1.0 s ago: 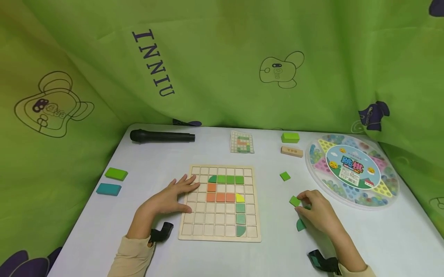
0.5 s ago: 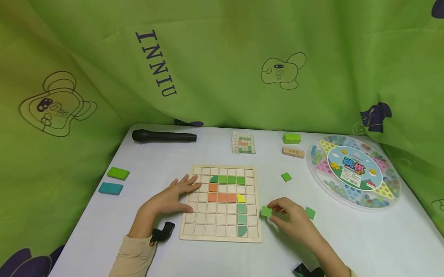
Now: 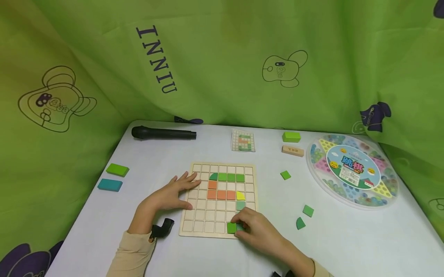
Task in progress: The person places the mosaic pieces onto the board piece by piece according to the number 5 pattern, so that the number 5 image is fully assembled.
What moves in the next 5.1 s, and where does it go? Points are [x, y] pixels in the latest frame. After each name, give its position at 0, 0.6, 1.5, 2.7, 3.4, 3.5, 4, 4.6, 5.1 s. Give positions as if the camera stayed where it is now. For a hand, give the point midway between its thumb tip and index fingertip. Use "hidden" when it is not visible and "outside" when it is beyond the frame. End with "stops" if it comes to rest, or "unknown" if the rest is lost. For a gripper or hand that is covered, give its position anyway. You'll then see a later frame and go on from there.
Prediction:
lime green square tile: [285, 175] [285, 175] [285, 176] [220, 227] stops
dark green quarter-circle tile: [300, 223] [300, 223] [300, 223] [300, 223] [300, 223] [300, 223] [298, 221] [238, 226] [211, 227]
right hand: [234, 230] [239, 219] [287, 178] [221, 230] [284, 218] [294, 219] [298, 225] [239, 229] [211, 229]

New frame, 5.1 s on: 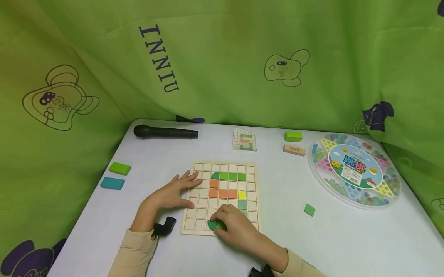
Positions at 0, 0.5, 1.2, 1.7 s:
mint green square tile: [310, 209] [310, 209] [310, 209] [288, 205]
right hand: [213, 228] [215, 223] [308, 209] [289, 208]

